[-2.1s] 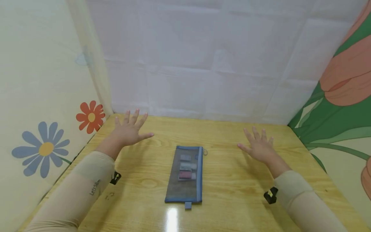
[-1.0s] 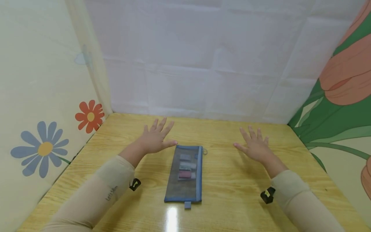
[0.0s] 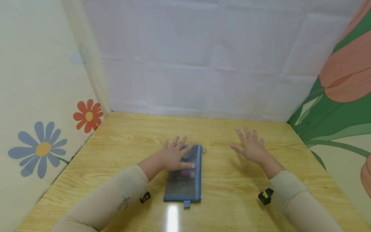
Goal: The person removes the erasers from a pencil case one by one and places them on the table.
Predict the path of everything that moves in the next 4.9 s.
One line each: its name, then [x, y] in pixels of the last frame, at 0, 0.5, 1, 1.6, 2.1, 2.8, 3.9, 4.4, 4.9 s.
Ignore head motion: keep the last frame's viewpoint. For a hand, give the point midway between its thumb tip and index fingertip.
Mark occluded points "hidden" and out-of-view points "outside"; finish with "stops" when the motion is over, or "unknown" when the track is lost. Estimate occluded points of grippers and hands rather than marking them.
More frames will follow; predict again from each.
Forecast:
left hand: [188, 154] [191, 166] unknown

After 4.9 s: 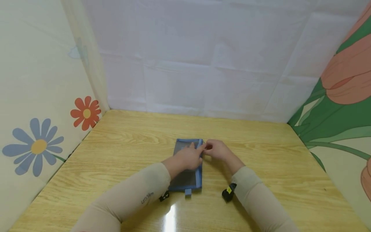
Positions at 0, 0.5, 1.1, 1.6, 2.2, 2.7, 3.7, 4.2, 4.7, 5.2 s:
blue mesh pencil case: [187, 175] [187, 173] [186, 169] [186, 168] stops
left hand: [197, 150] [193, 153] [191, 150] [186, 149] [182, 150] [183, 148] [180, 147] stops
right hand: [197, 151] [200, 151] [203, 149] [203, 150] [198, 154] [194, 155] [189, 156] [187, 158] stops

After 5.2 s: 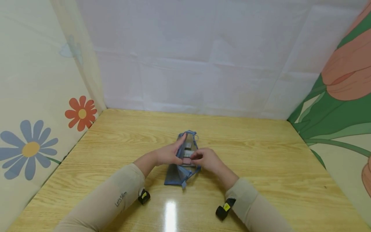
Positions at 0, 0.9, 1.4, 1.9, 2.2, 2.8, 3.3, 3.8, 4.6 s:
pink eraser: [187, 161] [187, 161] [188, 160] [193, 155] [198, 151] [208, 143] [213, 143] stops
right hand: [184, 160] [182, 162] [184, 160] [190, 156] [194, 151] [204, 144] [209, 144] stops

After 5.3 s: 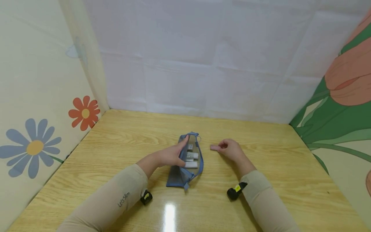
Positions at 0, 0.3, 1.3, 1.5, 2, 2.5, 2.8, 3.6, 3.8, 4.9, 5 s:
small green-and-white eraser: [190, 159] [190, 159] [190, 159] [190, 159] [190, 159] [190, 159] [190, 158] [193, 154] [196, 151] [216, 141] [217, 141]
right hand: [211, 148] [208, 145] [194, 148] [191, 150] [187, 154] [186, 156] [186, 157] [190, 153] [194, 150] [214, 142] [215, 142]

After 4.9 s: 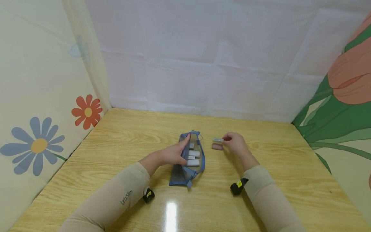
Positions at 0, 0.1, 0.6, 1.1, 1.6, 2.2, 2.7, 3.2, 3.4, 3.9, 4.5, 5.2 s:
right hand: [216, 141] [217, 141] [219, 142] [218, 143] [218, 144] [215, 142] [200, 146] [195, 149] [194, 149] [193, 152] [192, 154] [197, 150]

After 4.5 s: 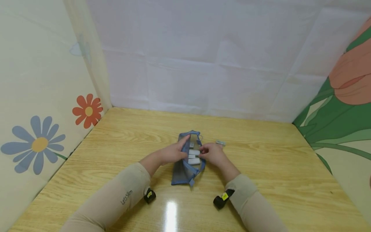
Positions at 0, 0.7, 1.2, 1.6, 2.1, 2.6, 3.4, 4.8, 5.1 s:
long white eraser: [194, 152] [197, 150] [206, 142] [217, 137] [224, 138] [227, 140] stops
right hand: [192, 154] [197, 150] [207, 143] [217, 138] [225, 140] [228, 141] [228, 142] [187, 145] [186, 145]

